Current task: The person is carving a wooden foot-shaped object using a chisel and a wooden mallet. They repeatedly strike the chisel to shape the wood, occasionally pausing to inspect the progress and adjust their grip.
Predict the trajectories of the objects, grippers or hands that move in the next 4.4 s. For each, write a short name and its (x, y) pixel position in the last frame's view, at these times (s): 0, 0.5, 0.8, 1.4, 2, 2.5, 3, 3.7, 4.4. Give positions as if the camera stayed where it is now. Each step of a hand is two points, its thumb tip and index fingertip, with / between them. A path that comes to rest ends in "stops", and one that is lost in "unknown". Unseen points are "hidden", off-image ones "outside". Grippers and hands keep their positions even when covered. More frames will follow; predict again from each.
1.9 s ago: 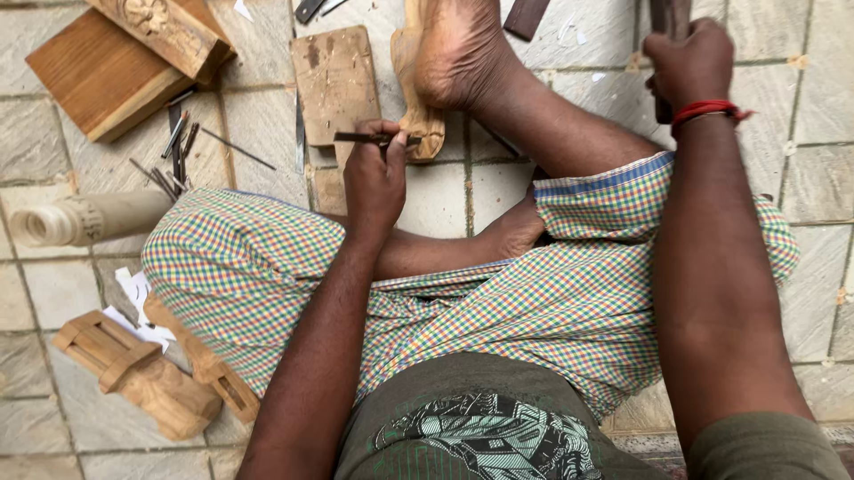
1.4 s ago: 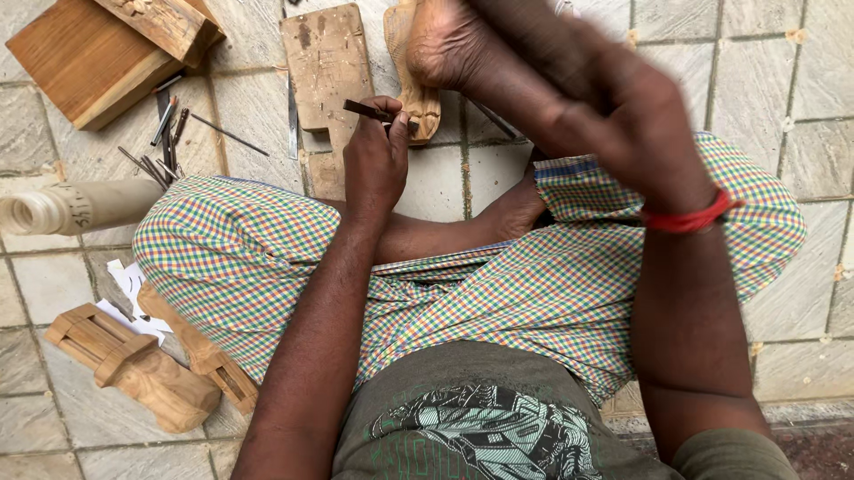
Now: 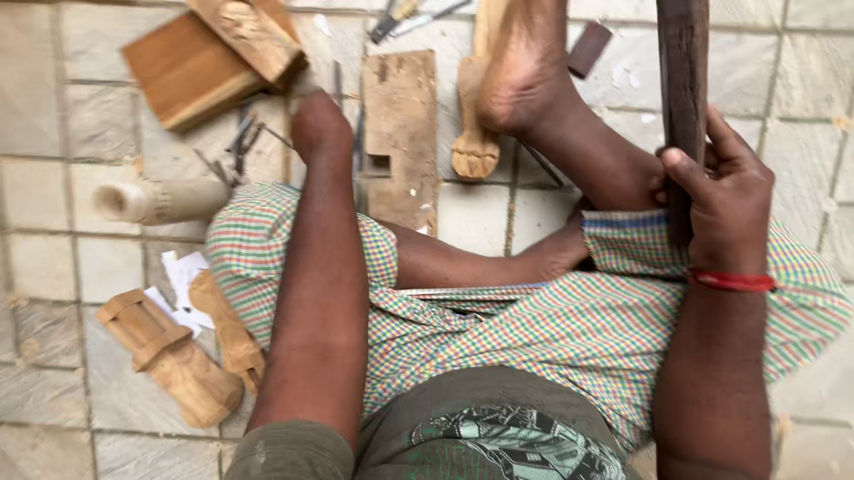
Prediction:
dark wooden mallet: (685, 107) (683, 106) (685, 105) (675, 104) (614, 109) (547, 126) (504, 134) (518, 133) (489, 127)
wide flat steel chisel: (358, 137) (349, 111) (369, 99) (445, 125) (467, 131) (482, 130) (473, 147) (486, 148) hidden
left hand: (333, 115)/(329, 109) (334, 120)/(328, 117) (378, 103)/(375, 89) (455, 133)/(457, 113) (470, 123)/(481, 132) (473, 140)/(487, 126) (469, 149)/(486, 133) (473, 150)/(501, 135) (464, 152)/(492, 146)
right hand: (664, 154)/(694, 99) (662, 139)/(694, 92) (665, 135)/(692, 90) (655, 134)/(690, 91) (594, 203)/(650, 146) (534, 220)/(579, 161) (520, 234)/(551, 175) stops

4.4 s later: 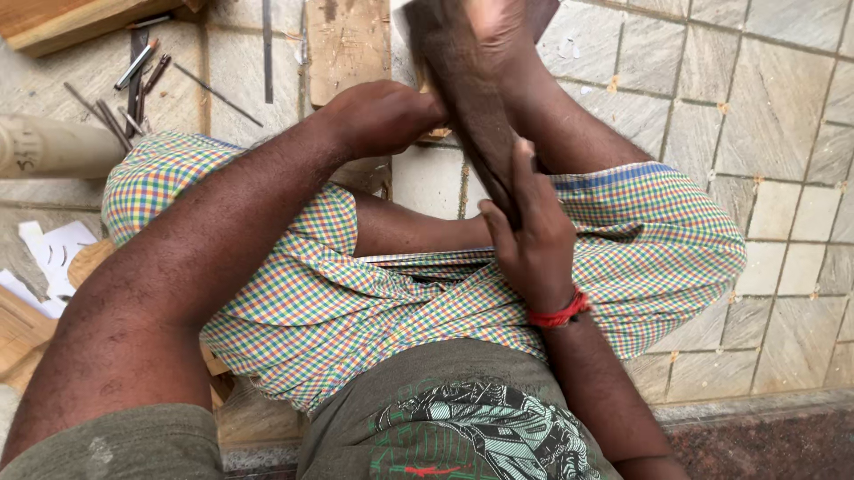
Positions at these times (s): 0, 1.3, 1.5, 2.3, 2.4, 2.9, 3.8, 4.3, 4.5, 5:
dark wooden mallet: (467, 93) (564, 108) (534, 94) (451, 129) (444, 116) (452, 124) (444, 145) (494, 92) (481, 105) (432, 140)
left hand: (426, 123)/(454, 119) (414, 118)/(402, 117) (413, 124)/(403, 117) (417, 134)/(402, 109) (420, 133)/(409, 106) (419, 130)/(409, 99) (436, 131)/(422, 126) (421, 124)/(409, 117) (422, 129)/(417, 119) (436, 128)/(418, 127)
right hand: (489, 204)/(536, 145) (538, 194)/(600, 137) (535, 202)/(591, 130) (499, 167)/(495, 99) (500, 167)/(502, 94) (498, 168)/(499, 98) (503, 183)/(506, 124) (534, 164)/(570, 103) (528, 172)/(560, 108) (502, 176)/(507, 124)

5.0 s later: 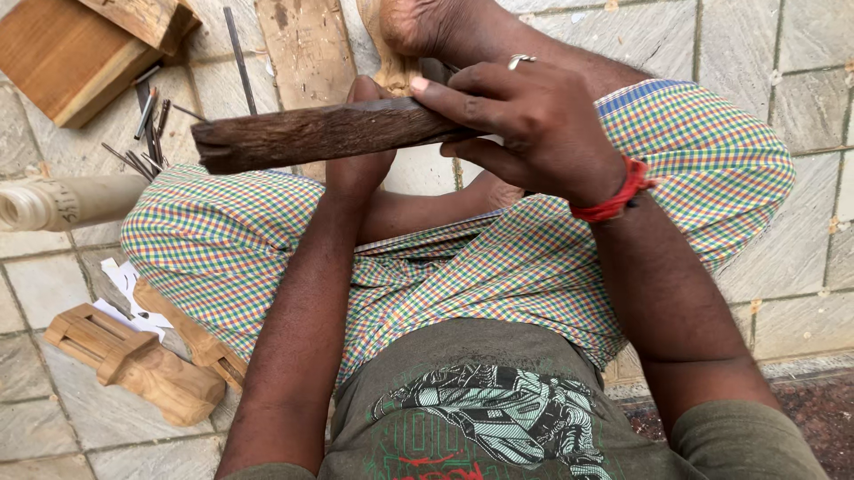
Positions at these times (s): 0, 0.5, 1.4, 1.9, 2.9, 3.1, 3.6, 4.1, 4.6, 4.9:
dark wooden mallet: (347, 131) (367, 125) (540, 21) (580, 34) (596, 47) (585, 53) outside outside outside outside
wide flat steel chisel: hidden hidden (333, 127) (342, 116) (351, 114) (354, 121) (307, 41) (304, 48) stops
left hand: (402, 107)/(382, 111) (402, 109)/(382, 111) (359, 113)/(353, 114) (365, 107)/(353, 104) (374, 107)/(368, 107) (378, 108)/(367, 108) (320, 58)/(303, 52) outside outside outside
right hand: (444, 150)/(418, 95) (446, 148)/(411, 95) (535, 95)/(566, 10) (568, 63)/(570, 38) (594, 47)/(587, 41) (582, 57)/(580, 51) (590, 34)/(584, 49) (582, 24)/(573, 37) (579, 10)/(571, 22) (577, 6)/(569, 22)

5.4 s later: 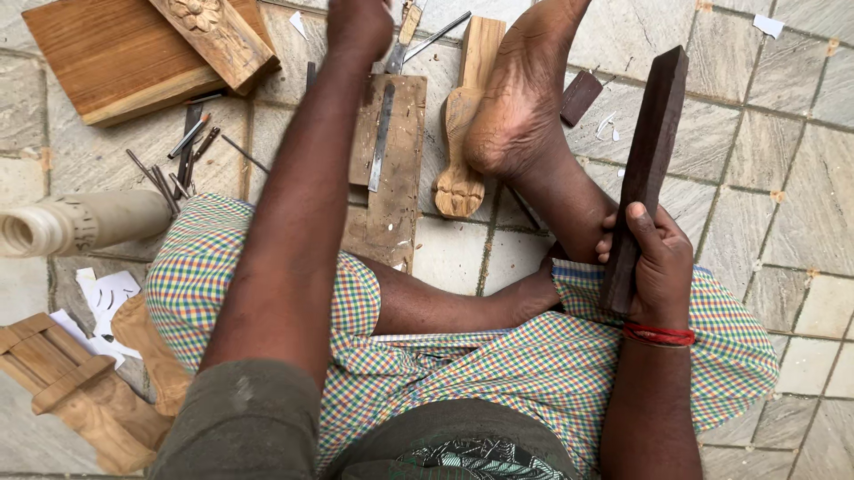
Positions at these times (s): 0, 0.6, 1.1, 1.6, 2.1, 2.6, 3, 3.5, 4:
dark wooden mallet: (647, 173) (610, 200) (585, 194) (576, 187) (549, 166) (553, 160) (556, 169) (528, 178) (489, 160)
thin dark rod chisel: (433, 61) (480, 173) (493, 179) (467, 163) (467, 146) (455, 138) (431, 160) (429, 166) (428, 168)
left hand: (369, 4)/(374, 4) (478, 170)/(490, 157) (492, 174)/(512, 159) (474, 161)/(483, 150) (464, 158)/(467, 148) (453, 154)/(451, 140) (439, 155)/(431, 132) (443, 162)/(436, 143) (440, 168)/(427, 140)
right hand: (638, 206)/(622, 210) (588, 251)/(590, 230) (566, 259)/(569, 229) (555, 249)/(569, 204) (550, 218)/(567, 163) (546, 201)/(561, 127) (537, 193)/(545, 118) (509, 210)/(518, 129) (506, 185)/(516, 163)

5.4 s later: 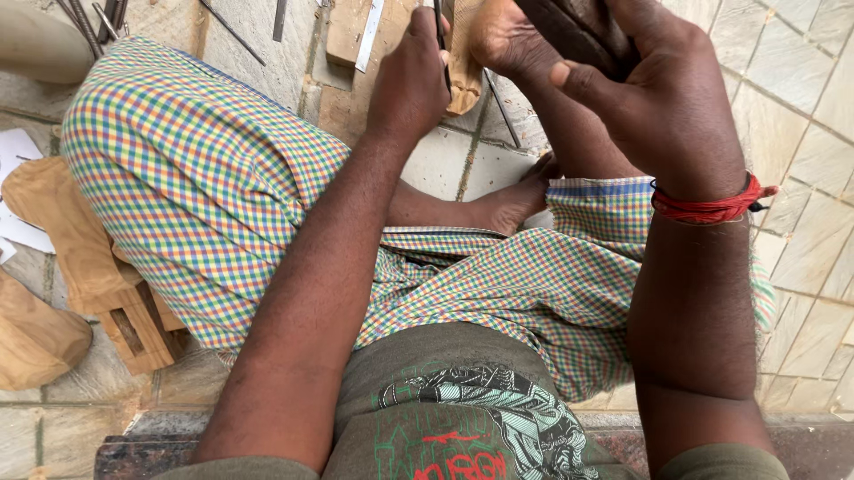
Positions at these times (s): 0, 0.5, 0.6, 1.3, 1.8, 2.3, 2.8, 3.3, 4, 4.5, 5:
dark wooden mallet: (580, 33) (632, 70) (628, 66) (544, 36) (495, 18) (517, 31) (636, 127) (624, 122) (609, 103) (589, 106) (606, 110)
thin dark rod chisel: (442, 40) (427, 56) (429, 54) (424, 41) (428, 41) (442, 27) (510, 37) (525, 48) (515, 55) (534, 63) (536, 65)
left hand: (439, 49)/(433, 21) (420, 39)/(412, 10) (421, 39)/(411, 11) (423, 49)/(411, 9) (421, 55)/(410, 15) (430, 51)/(419, 19) (469, 40)/(470, 6) (475, 55)/(472, 34) (459, 67)/(465, 46) (464, 74)/(486, 46) (467, 72)/(491, 51)
right hand: (563, 73)/(582, 9) (596, 114)/(643, 6) (592, 110)/(638, 9) unknown

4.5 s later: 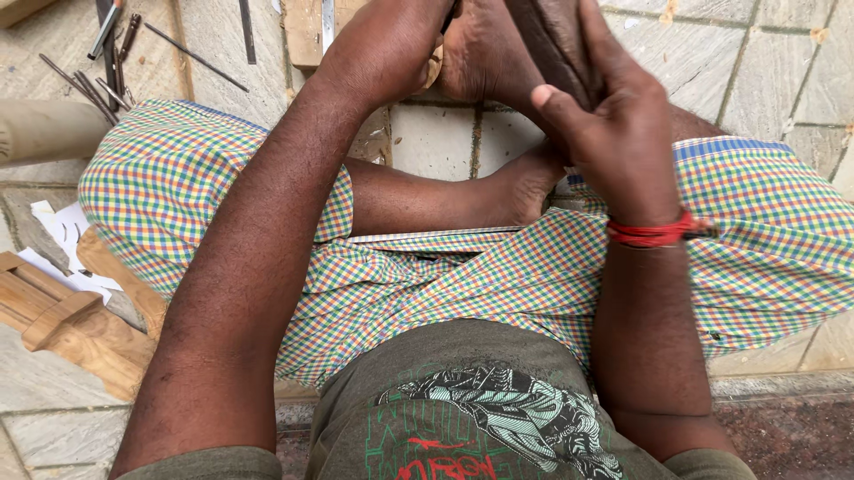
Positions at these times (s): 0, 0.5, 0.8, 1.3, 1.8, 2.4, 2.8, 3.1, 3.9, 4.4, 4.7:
dark wooden mallet: (554, 47) (575, 46) (566, 45) (579, 49) (569, 52) (669, 57) (668, 49) (644, 32) (627, 34) (622, 49) (561, 65)
wide flat steel chisel: (328, 24) (328, 24) (328, 24) (328, 24) (328, 24) (328, 24) (328, 24) (328, 24) outside (415, 27) (420, 45)
thin dark rod chisel: (450, 16) (453, 18) (458, 17) (461, 19) (459, 18) outside (330, 10) stops
left hand: (430, 40)/(445, 3) (433, 38)/(452, 7) (429, 49)/(454, 9) (433, 43)/(456, 3) (430, 46)/outside (341, 0)/outside outside (317, 1)/outside (359, 9)/outside (401, 50)/(415, 41) (403, 61)/(421, 46)
right hand: (544, 92)/(591, 3) (544, 94)/(591, 1) (551, 95)/(598, 2) (552, 105)/(601, 15) (554, 114)/(602, 19) (648, 70)/outside (645, 72)/(668, 16) (625, 72)/(649, 19) (610, 64)/(637, 15) (594, 85)/(652, 23) (523, 142)/(611, 50)

